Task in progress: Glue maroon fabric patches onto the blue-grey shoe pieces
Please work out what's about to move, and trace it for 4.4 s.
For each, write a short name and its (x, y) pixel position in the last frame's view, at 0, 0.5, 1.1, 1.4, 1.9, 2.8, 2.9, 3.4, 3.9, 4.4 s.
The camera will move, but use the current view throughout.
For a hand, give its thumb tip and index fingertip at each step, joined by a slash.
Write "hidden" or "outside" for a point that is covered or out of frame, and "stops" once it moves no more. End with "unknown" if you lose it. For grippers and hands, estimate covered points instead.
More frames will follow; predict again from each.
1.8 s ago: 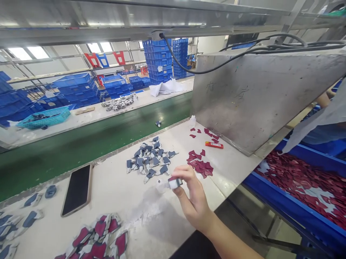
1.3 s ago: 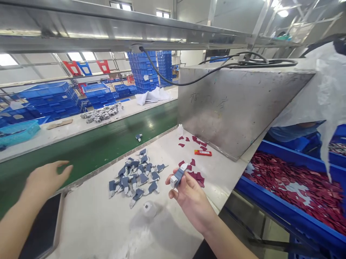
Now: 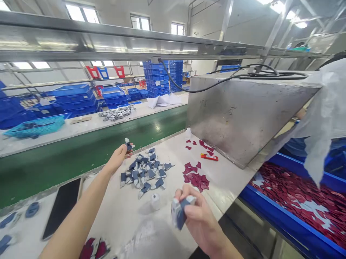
blue-grey shoe piece with maroon patch: (181, 211) (133, 258) outside outside stops
blue-grey shoe piece: (129, 146) outside (138, 227) (152, 225) (146, 225) (147, 224) (147, 223) (146, 224) stops
translucent glue bottle: (155, 202) (155, 202) (155, 202) (155, 202) (172, 215) (169, 214) (169, 214) (174, 215) (165, 217) (166, 219)
left hand: (130, 145)/(133, 145) (71, 241)/(83, 223) (141, 230)/(135, 225) (154, 230)/(153, 225) (146, 230)/(144, 225) (147, 231)/(144, 227) stops
right hand: (187, 210)/(183, 202) (139, 254)/outside (158, 226)/(153, 215) (170, 206)/(173, 190) (165, 216)/(169, 209) (165, 214)/(167, 208) (165, 213)/(167, 209) (170, 214)/(172, 210) (160, 219)/(163, 213) (161, 219)/(163, 217)

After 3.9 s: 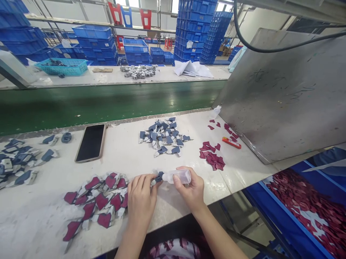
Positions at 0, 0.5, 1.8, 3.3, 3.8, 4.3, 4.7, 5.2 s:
blue-grey shoe piece: (158, 177) (159, 177) (150, 179) (163, 189) (161, 192) (160, 193) (165, 201) (167, 199)
translucent glue bottle: (179, 177) (180, 178) (176, 170) stops
maroon fabric patch: hidden hidden hidden (164, 192) (164, 194) (165, 196) (169, 207) hidden
left hand: (157, 181)/(156, 178) (157, 181)/(156, 179) (152, 181)/(141, 177) (161, 196)/(153, 184) (164, 199)/(154, 185) (162, 196)/(153, 186) (164, 205)/(157, 192) (169, 206)/(158, 196)
right hand: (174, 176)/(177, 173) (176, 177)/(177, 176) (186, 170)/(194, 152) (173, 185)/(166, 186) (173, 189)/(166, 188) (171, 192)/(167, 187) (173, 206)/(167, 194) (174, 201)/(167, 193)

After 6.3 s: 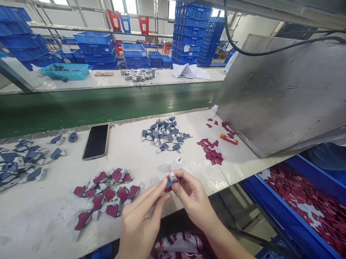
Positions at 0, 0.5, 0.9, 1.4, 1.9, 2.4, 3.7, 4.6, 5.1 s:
blue-grey shoe piece: (170, 181) (165, 196) (167, 195) (162, 193) (100, 174) (104, 162) stops
translucent glue bottle: (177, 163) (177, 163) (177, 163) (177, 163) (177, 163) (183, 165) (199, 161) (191, 172) (194, 174)
maroon fabric patch: (168, 189) (168, 192) (168, 191) (164, 191) (130, 174) (104, 161) stops
left hand: (164, 196)/(169, 183) (164, 198)/(163, 190) (169, 198)/(168, 189) (164, 190)/(162, 187) (99, 175)/(97, 173) (161, 154)/(161, 148) (168, 182)/(173, 173) (166, 180)/(163, 179) (166, 181)/(163, 179)
right hand: (170, 182)/(166, 179) (173, 192)/(170, 190) (179, 189)/(168, 194) (170, 192)/(166, 199) (173, 181)/(170, 174) (176, 179)/(174, 165) (182, 169)/(196, 154) (184, 167)/(182, 168) (187, 169)/(184, 170)

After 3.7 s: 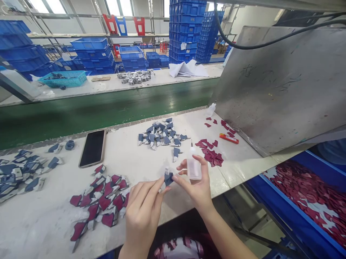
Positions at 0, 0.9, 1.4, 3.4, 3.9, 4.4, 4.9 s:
translucent glue bottle: (194, 166) (188, 177) (190, 179) (186, 165) (171, 170) stops
blue-grey shoe piece: (168, 179) (165, 182) (165, 182) (163, 181) (154, 180) (145, 179) (152, 184)
maroon fabric patch: hidden hidden hidden hidden hidden (210, 158) (166, 188)
left hand: (163, 189)/(166, 181) (162, 186)/(160, 185) stops
right hand: (176, 175)/(191, 158) (180, 172)/(179, 172) (183, 174)/(181, 174) (179, 167)/(185, 158) (170, 183)/(173, 156) (212, 151)/(208, 151) (166, 192)/(163, 179)

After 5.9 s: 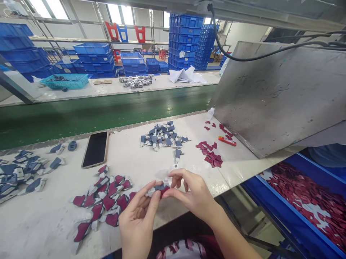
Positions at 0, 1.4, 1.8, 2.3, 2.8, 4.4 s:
blue-grey shoe piece: (157, 189) (163, 189) (163, 186) (166, 182) (162, 194) (158, 189)
left hand: (160, 190)/(154, 182) (160, 197)/(156, 190) (160, 195)/(155, 188) (159, 197)/(160, 185) (160, 197)/(160, 190) (158, 191)/(152, 182)
right hand: (164, 192)/(167, 180) (169, 191)/(165, 180) (165, 194)/(162, 178) (166, 184)/(162, 178) (158, 204)/(163, 192) (166, 197)/(164, 181)

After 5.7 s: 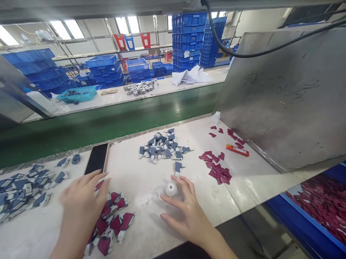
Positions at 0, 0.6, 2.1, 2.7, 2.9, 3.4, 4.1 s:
translucent glue bottle: (171, 191) (209, 213) (191, 198) (195, 201) (197, 203) (191, 199) (187, 200)
blue-grey shoe piece: hidden (152, 171) (167, 196) stops
right hand: (167, 211)/(162, 199) (194, 209)/(198, 191) (184, 193)/(184, 190) (188, 194)/(187, 194) (190, 196)/(189, 197) (182, 195)/(183, 195) (179, 194)/(180, 194)

